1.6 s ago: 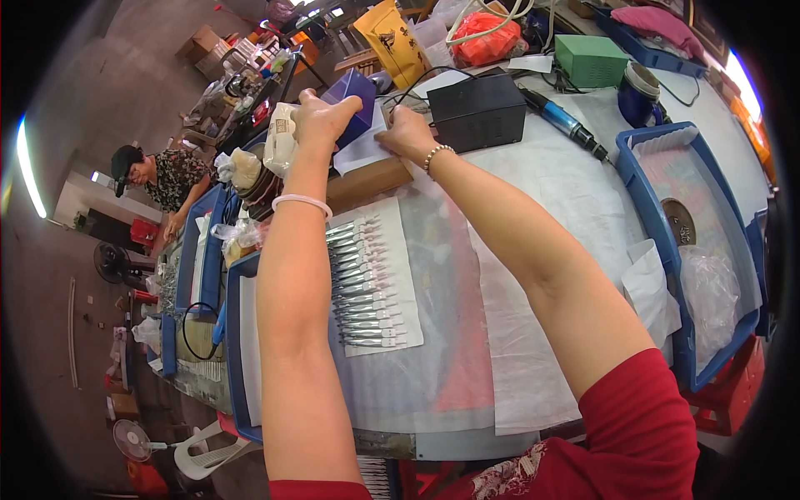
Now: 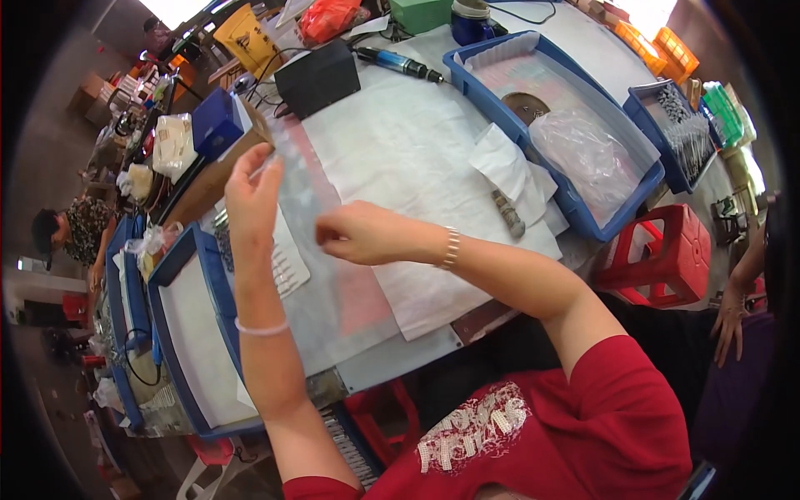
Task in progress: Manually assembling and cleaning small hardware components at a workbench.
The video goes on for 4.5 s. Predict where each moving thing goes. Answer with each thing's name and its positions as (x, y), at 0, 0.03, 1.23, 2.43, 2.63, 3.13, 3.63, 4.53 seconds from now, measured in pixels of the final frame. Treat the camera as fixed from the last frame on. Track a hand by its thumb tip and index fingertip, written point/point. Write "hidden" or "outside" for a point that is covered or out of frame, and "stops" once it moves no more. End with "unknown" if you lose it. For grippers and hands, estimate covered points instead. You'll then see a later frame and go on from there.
small screwdriver: (506, 210) (506, 210) (505, 230) (444, 379) (448, 376) (448, 375) (448, 374) (433, 385)
left hand: (275, 159)/(268, 151) (280, 170)/(276, 160) (475, 379)/(474, 368) (290, 304)/(290, 295) (252, 266)/(249, 257) (251, 253)/(248, 245) (257, 256)/(251, 247) (404, 389)/(371, 378)
right hand: (324, 246)/(324, 242) (345, 245)/(344, 240) (508, 240)/(502, 221) (447, 390)/(445, 390) (447, 387)/(446, 389) (447, 385)/(445, 387) (449, 386)/(446, 388) (420, 402)/(414, 383)

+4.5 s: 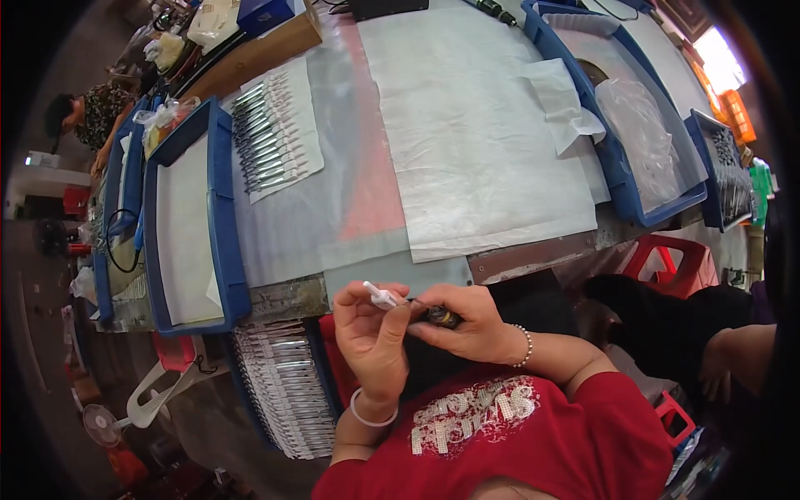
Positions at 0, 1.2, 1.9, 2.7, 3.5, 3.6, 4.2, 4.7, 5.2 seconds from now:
small screwdriver: (436, 315) (481, 334) (503, 321) (485, 325) (487, 316) (489, 314) (496, 343) (488, 345) (487, 346)
metal drawing compass with white top: (384, 299) (449, 329) (457, 346) (467, 373) (470, 363) (467, 359) (454, 348) (457, 341) (461, 339)
left hand: (404, 308)/(368, 285) (432, 446)/(434, 433) (458, 352)/(472, 347) (464, 353)/(482, 369) (464, 346)/(480, 361) (462, 344)/(478, 358) (459, 340)/(473, 341) (462, 342)/(475, 341) (467, 341)/(468, 344)
right hand: (414, 333)/(414, 307) (461, 349)/(461, 338) (486, 332)/(482, 327) (471, 325)/(468, 330) (470, 318)/(467, 328) (475, 314)/(469, 321) (512, 360)/(504, 342) (502, 362)/(494, 345) (499, 357)/(494, 344)

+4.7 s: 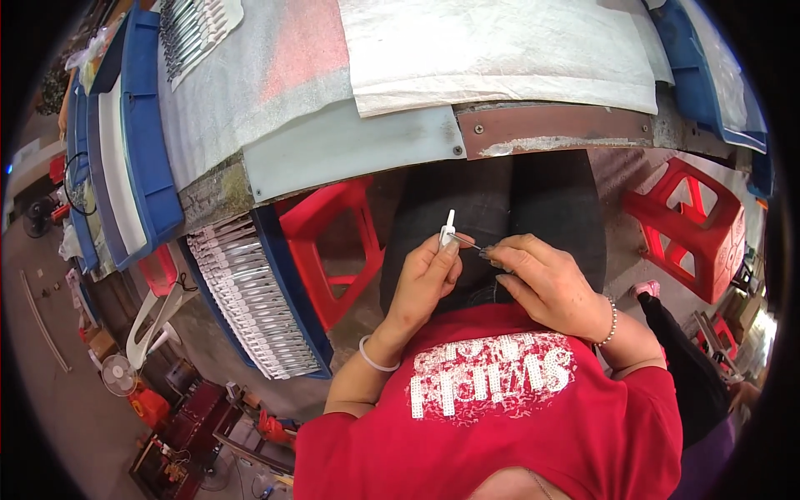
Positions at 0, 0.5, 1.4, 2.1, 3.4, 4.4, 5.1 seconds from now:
small screwdriver: (488, 254) (487, 253) (481, 240) (490, 245) (495, 238) (484, 242) (479, 239)
metal drawing compass with white top: (446, 241) (452, 238) (450, 230) stops
left hand: (453, 243)/(471, 243) (461, 243)/(462, 245) (460, 235)/(455, 239) (456, 233)/(457, 236) (458, 229)/(457, 233) (456, 232)/(464, 243) (460, 233)/(456, 239)
right hand: (506, 280)/(496, 254) (502, 271)/(497, 252) (492, 263)/(476, 240) (497, 265)/(483, 236) (489, 253)/(475, 233) (501, 267)/(489, 244) (499, 266)/(479, 239)

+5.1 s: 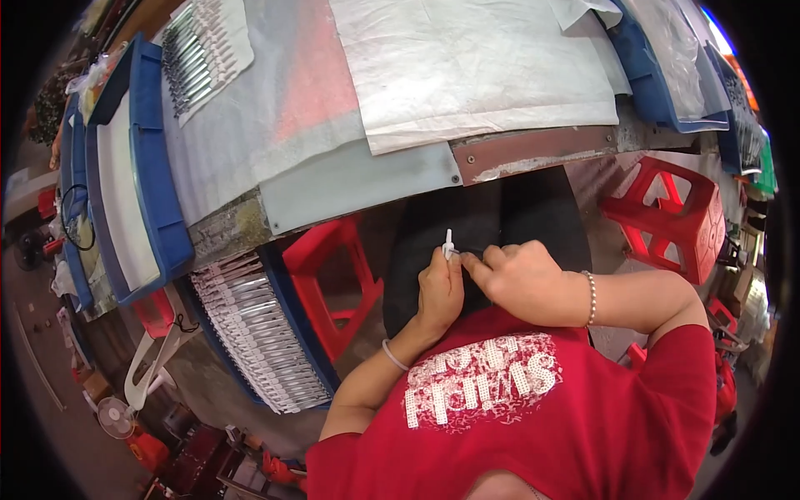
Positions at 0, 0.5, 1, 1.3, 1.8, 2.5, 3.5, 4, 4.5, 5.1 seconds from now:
small screwdriver: (475, 257) (474, 252) (479, 257) (479, 254) (487, 250) (473, 252) (494, 244) stops
metal drawing compass with white top: (448, 250) (447, 248) (442, 246) (443, 247) (446, 247) (447, 249) (465, 262) (464, 257) (464, 264) (455, 267)
left hand: (457, 254)/(454, 260) (456, 251)/(454, 257) (451, 252)/(460, 262) (452, 252)/(461, 261) (454, 252)/(454, 256) (457, 252)/(454, 257) (468, 272)/(468, 259) (466, 270)/(473, 260) (463, 274)/(471, 267) (452, 280)/(458, 274)
right hand: (496, 278)/(475, 256) (493, 273)/(464, 248) (498, 281)/(484, 255) (498, 277)/(485, 254) (489, 262)/(479, 248) (497, 273)/(469, 249) (464, 291)/(471, 297) (460, 287)/(468, 294) (456, 292)/(466, 303) (448, 296)/(457, 309)

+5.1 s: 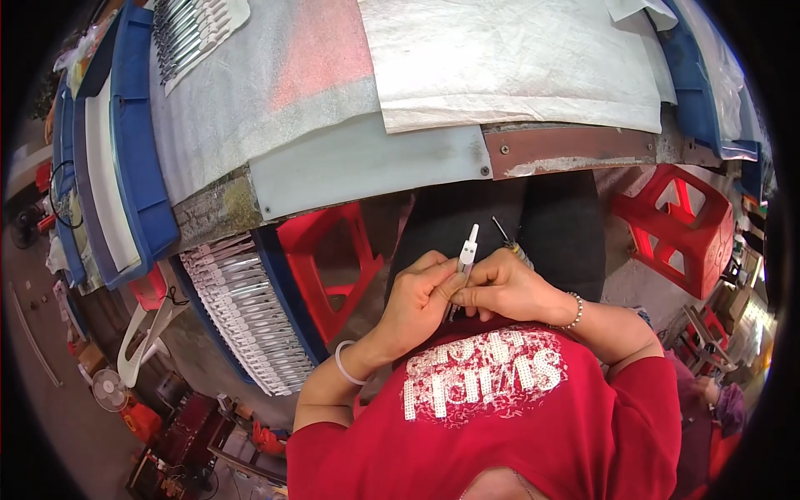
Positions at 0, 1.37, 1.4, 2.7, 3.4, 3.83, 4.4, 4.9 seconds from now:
small screwdriver: (515, 249) (515, 249) (515, 249) (506, 262) (503, 259) (512, 257) (495, 243) (497, 247)
metal drawing compass with white top: (465, 262) (457, 276) (457, 275) (459, 244) (460, 239) (462, 237) stops
left hand: (461, 277)/(468, 271) (459, 283)/(472, 273) (457, 280)/(474, 268) (468, 253)/(480, 258) (470, 248)/(468, 252) (471, 245)/(463, 250) stops
right hand: (456, 294)/(464, 308) (451, 304)/(457, 316) (451, 302)/(457, 315) (523, 293)/(517, 266) (509, 274)/(505, 251) (507, 272)/(492, 245) (507, 268)/(486, 238) (515, 270)/(487, 238)

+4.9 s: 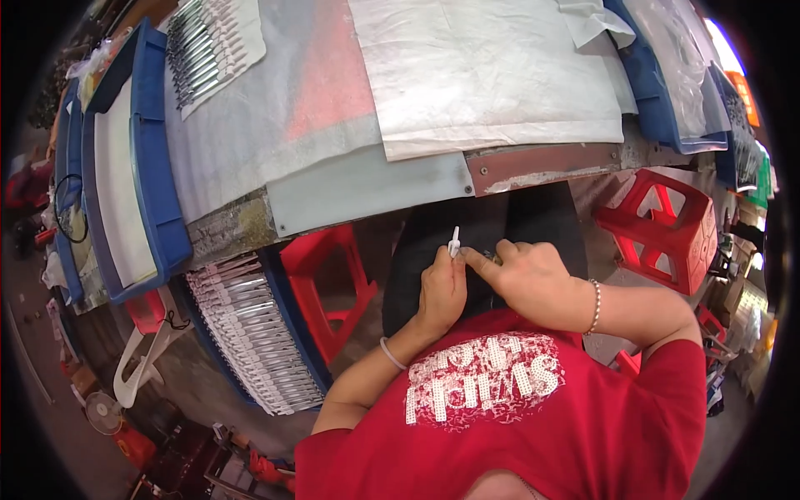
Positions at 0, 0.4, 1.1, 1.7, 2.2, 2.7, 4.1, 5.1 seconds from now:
small screwdriver: (485, 256) (481, 252) (484, 261) (502, 254) (482, 258) (477, 254) (476, 247) (522, 273)
metal drawing compass with white top: (454, 247) (452, 244) (448, 248) (451, 249) (450, 251) (448, 246) (448, 243) (440, 258)
left hand: (462, 253)/(456, 258) (457, 251)/(455, 255) (457, 256)/(463, 267) (458, 258)/(461, 265) (457, 257)/(464, 267) (457, 255)/(459, 262) (456, 249)/(453, 253) (443, 265)/(459, 262)
right hand: (503, 277)/(475, 249) (488, 267)/(474, 246) (505, 283)/(492, 263) (498, 264)/(491, 249) (502, 280)/(492, 258) (494, 274)/(481, 251) (489, 262)/(473, 245) outside/(579, 1)

